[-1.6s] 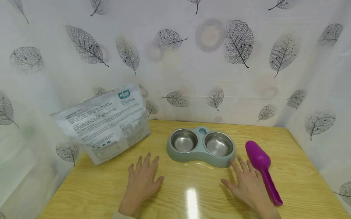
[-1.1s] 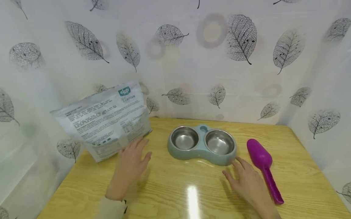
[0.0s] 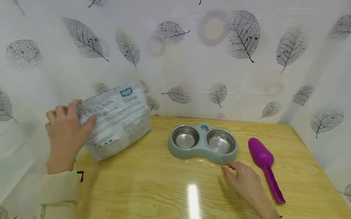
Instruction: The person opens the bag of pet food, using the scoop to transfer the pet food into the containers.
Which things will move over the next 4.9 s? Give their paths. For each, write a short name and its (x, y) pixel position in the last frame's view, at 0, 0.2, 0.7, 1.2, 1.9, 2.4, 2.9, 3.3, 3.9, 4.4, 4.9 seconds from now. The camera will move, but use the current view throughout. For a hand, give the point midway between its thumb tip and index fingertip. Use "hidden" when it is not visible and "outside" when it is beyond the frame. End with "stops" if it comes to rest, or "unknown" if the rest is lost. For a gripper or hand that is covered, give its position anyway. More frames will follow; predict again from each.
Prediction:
teal and white pet food bag: (109, 122) (112, 125) (123, 135) (129, 141) (128, 138) (125, 135) (126, 138) stops
left hand: (86, 108) (91, 117) (109, 139) (116, 155) (115, 153) (124, 161) (134, 161) (140, 164) stops
right hand: (223, 167) (219, 166) (203, 156) (180, 134) (159, 131) (159, 137) (154, 152) (152, 154) (150, 157) (151, 154) (152, 155)

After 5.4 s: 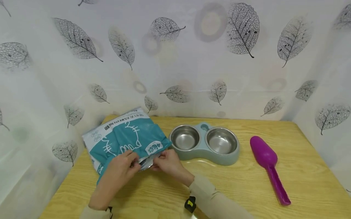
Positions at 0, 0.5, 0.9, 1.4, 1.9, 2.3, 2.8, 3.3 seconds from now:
left hand: (136, 165) (136, 167) (131, 157) (135, 163) (125, 147) (127, 144) (133, 150) (129, 136)
right hand: (152, 161) (155, 162) (157, 166) (161, 159) (161, 161) (163, 160) (167, 159) (169, 160)

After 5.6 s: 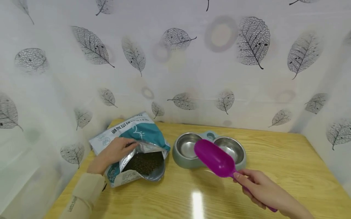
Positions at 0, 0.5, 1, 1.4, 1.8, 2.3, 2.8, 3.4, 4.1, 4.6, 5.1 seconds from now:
purple plastic scoop: (224, 165) (181, 179) (172, 175) (163, 172) (162, 172) (168, 175) (180, 170) (212, 148) (207, 144) (206, 141) (195, 154)
right hand: (234, 180) (193, 191) (179, 188) (171, 184) (170, 184) (177, 185) (194, 181) (221, 159) (214, 155) (215, 155) (208, 166)

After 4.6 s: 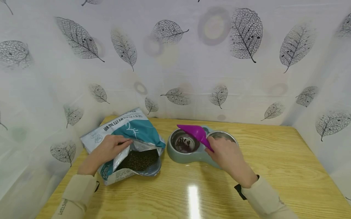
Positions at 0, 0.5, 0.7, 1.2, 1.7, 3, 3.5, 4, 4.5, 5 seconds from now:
purple plastic scoop: (200, 136) (188, 150) (182, 162) (168, 168) (159, 168) (162, 170) (165, 172) (172, 163) (188, 150) (202, 144)
right hand: (209, 150) (201, 161) (198, 171) (178, 178) (164, 178) (173, 180) (179, 182) (187, 175) (202, 163) (211, 157)

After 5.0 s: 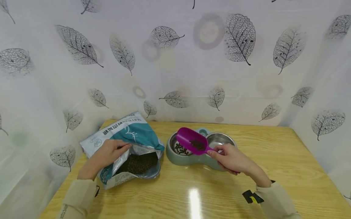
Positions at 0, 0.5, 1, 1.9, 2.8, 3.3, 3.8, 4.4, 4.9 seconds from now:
purple plastic scoop: (200, 145) (199, 146) (200, 145) (199, 139) (176, 169) (169, 174) (163, 172) (155, 169) (158, 171)
right hand: (209, 158) (210, 157) (209, 157) (207, 153) (190, 179) (180, 184) (172, 180) (164, 178) (171, 181)

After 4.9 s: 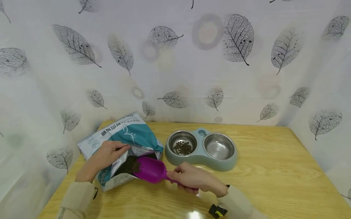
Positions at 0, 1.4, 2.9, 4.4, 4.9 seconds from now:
purple plastic scoop: (157, 172) (169, 163) (199, 142) (177, 169) (167, 175)
right hand: (170, 182) (185, 174) (209, 154) (194, 177) (175, 185)

